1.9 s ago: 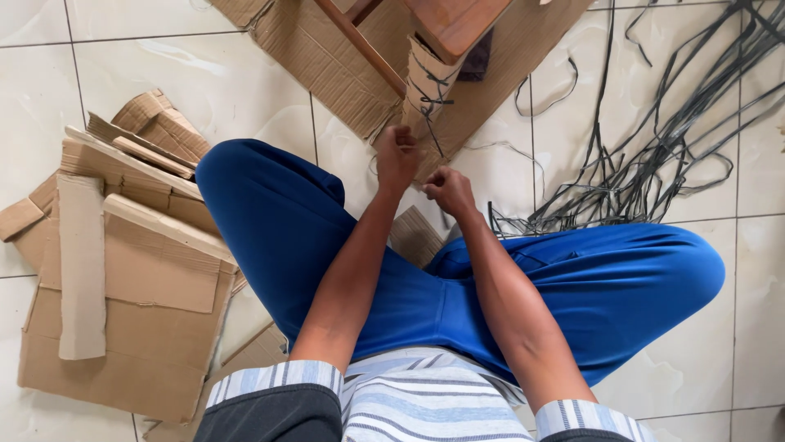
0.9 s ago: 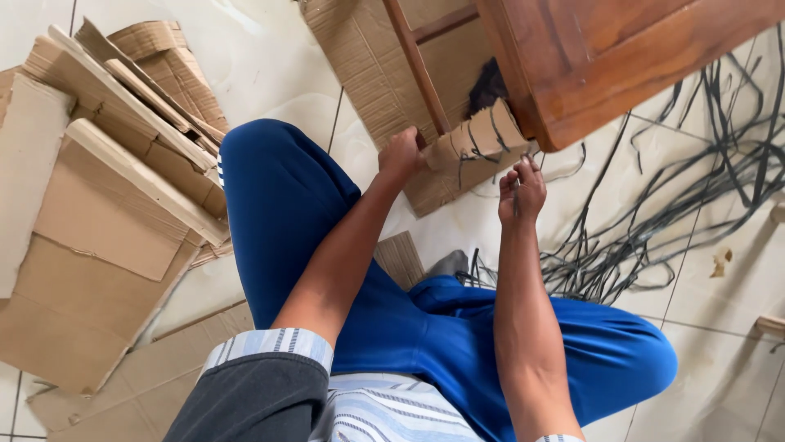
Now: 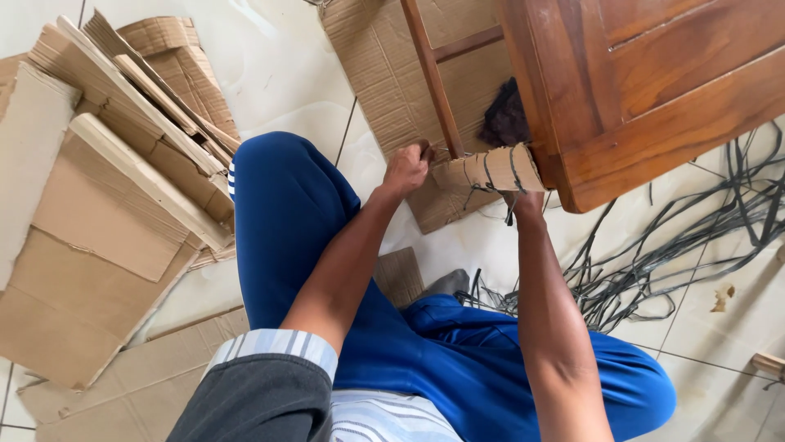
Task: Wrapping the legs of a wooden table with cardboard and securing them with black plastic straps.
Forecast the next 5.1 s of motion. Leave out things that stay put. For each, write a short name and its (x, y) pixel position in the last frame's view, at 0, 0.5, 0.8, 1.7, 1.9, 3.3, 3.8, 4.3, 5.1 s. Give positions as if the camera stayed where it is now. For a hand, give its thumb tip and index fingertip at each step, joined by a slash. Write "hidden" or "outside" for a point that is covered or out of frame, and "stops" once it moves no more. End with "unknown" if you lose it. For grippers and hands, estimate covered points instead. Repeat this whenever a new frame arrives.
short black plastic strap: (473, 188) (476, 161) (475, 154) (470, 179) (468, 182) (464, 172) (461, 173) (462, 169) (469, 170)
left hand: (437, 150)/(432, 160) (451, 160)/(448, 165) (454, 168)/(453, 165) (471, 178)/(464, 181) (473, 181)/(464, 184) (459, 167)/(449, 176) (444, 157)/(454, 172) (446, 158)/(455, 174) (443, 169)/(442, 167)
right hand: (495, 177)/(500, 176) (502, 180)/(502, 179) (490, 181)/(486, 183) (467, 191)/(475, 186) (468, 196)/(472, 189) (472, 188)/(470, 188) (472, 186)/(470, 185) (467, 187)/(468, 184) (493, 185)/(494, 183)

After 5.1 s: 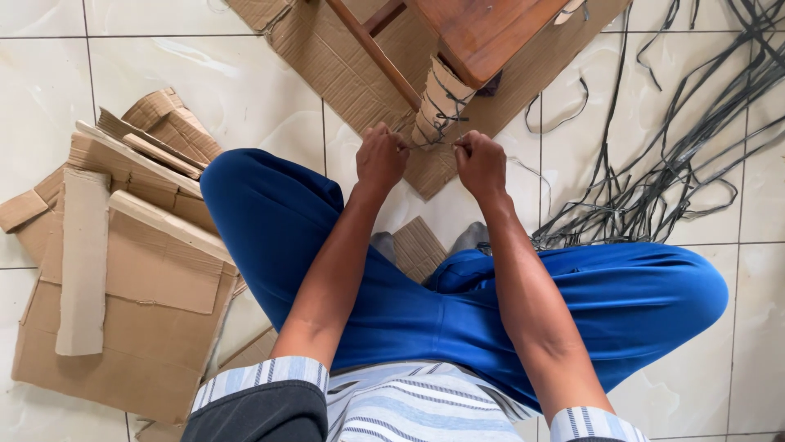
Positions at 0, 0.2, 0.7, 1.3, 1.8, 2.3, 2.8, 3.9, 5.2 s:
left hand: (403, 152)/(403, 150) (402, 151)/(401, 154) (400, 147)/(399, 149) (411, 151)/(422, 149) (408, 152)/(419, 151) (402, 157)/(411, 153) (414, 167)/(423, 161) (420, 146)/(419, 148) (424, 149)/(419, 152)
right hand: (458, 149)/(458, 146) (461, 146)/(463, 143) (464, 145)/(466, 144) (457, 151)/(441, 151) (453, 153)/(444, 148) (447, 164)/(442, 148) (436, 159)/(427, 152) (435, 157)/(428, 155) (430, 161)/(426, 152)

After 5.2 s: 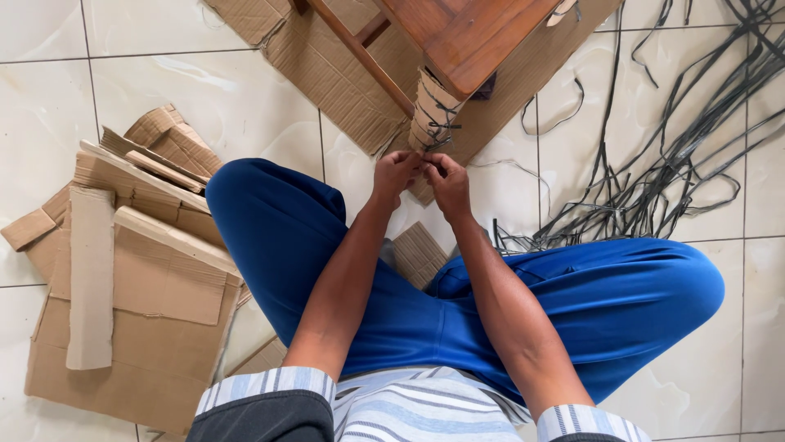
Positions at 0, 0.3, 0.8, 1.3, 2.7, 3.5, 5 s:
left hand: (420, 155)/(416, 158) (422, 157)/(419, 155) (416, 149)/(412, 144) (415, 143)/(413, 141) (416, 151)/(419, 147) (421, 167)/(421, 172) (450, 204)/(456, 201)
right hand: (427, 167)/(422, 158) (426, 167)/(423, 158) (431, 171)/(430, 167) (434, 175)/(433, 177) (435, 189)/(433, 193) (446, 193)/(444, 195) (537, 224)/(538, 223)

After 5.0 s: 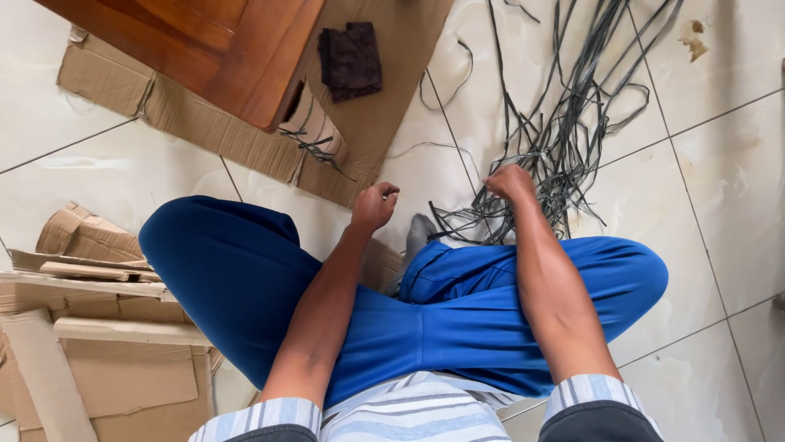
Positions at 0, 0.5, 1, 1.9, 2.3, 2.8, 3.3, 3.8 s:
long black plastic strap: (493, 179) (483, 188) (453, 157) (427, 162) (411, 172) (407, 178) (393, 180) (382, 162)
left hand: (393, 197)/(399, 193) (395, 195)/(399, 190) (396, 194)/(400, 190) (394, 192)/(399, 187) (408, 175)/(404, 172) (380, 164)/(379, 166) (373, 164)/(372, 165) (371, 173)/(367, 170)
right hand: (487, 184)/(489, 182) (480, 189)/(480, 188) (437, 173)/(439, 167) (467, 185)/(472, 184) (409, 195)/(409, 188) (437, 197)/(438, 190) (451, 176)/(439, 159) (387, 166)/(389, 168)

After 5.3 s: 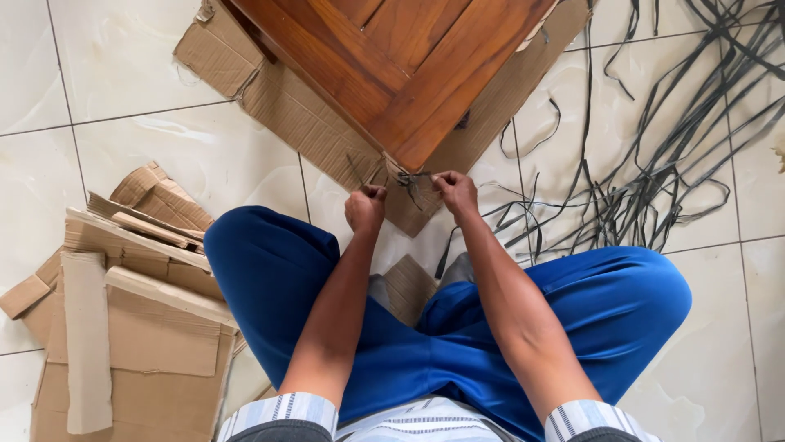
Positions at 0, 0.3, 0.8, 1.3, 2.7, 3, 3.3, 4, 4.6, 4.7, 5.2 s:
long black plastic strap: (423, 174) (423, 189) (425, 198) (412, 204) (402, 210) (402, 210) (403, 208) (402, 208) (404, 208) (403, 208) (410, 198)
left hand: (384, 193)/(381, 194) (391, 190)/(387, 191) (407, 186)/(410, 185) (402, 180)/(401, 183) (403, 217)/(401, 212) (397, 218)/(403, 212) (400, 216)/(399, 210) (394, 197)/(396, 201) (402, 211)/(402, 206) (395, 210)/(400, 205) (383, 206)/(382, 205)
right hand: (431, 177)/(433, 178) (429, 189)/(429, 188) (431, 197)/(429, 198) (416, 214)/(414, 215) (404, 207)/(405, 204) (402, 205)/(403, 204) (405, 211)/(403, 210) (408, 210)/(407, 209) (409, 210)/(408, 207) (408, 211)/(406, 206) (426, 201)/(428, 200)

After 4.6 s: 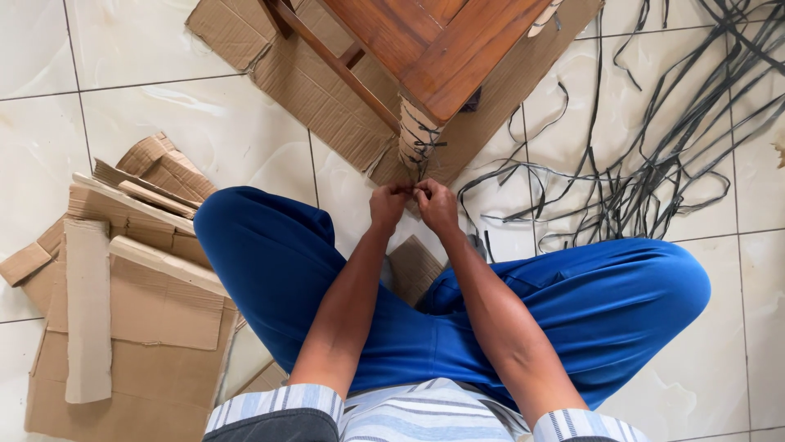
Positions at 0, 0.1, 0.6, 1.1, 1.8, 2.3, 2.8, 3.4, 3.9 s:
long black plastic strap: (411, 190) (411, 190) (417, 180) (418, 175) (417, 176) (413, 182) stops
left hand: (409, 193)/(409, 189) (403, 192)/(407, 188) (390, 188)/(389, 187) (388, 182)/(384, 184) (393, 190)/(401, 184) (400, 191)/(409, 190) (401, 180)/(404, 191) (411, 179)/(405, 182) (412, 178)/(407, 185)
right hand: (417, 192)/(415, 189) (416, 193)/(413, 188) (434, 184)/(436, 183) (442, 174)/(446, 175) (433, 188)/(425, 180) (424, 189)/(416, 180) (417, 189)/(413, 187) (418, 187)/(414, 185) (420, 185)/(420, 181)

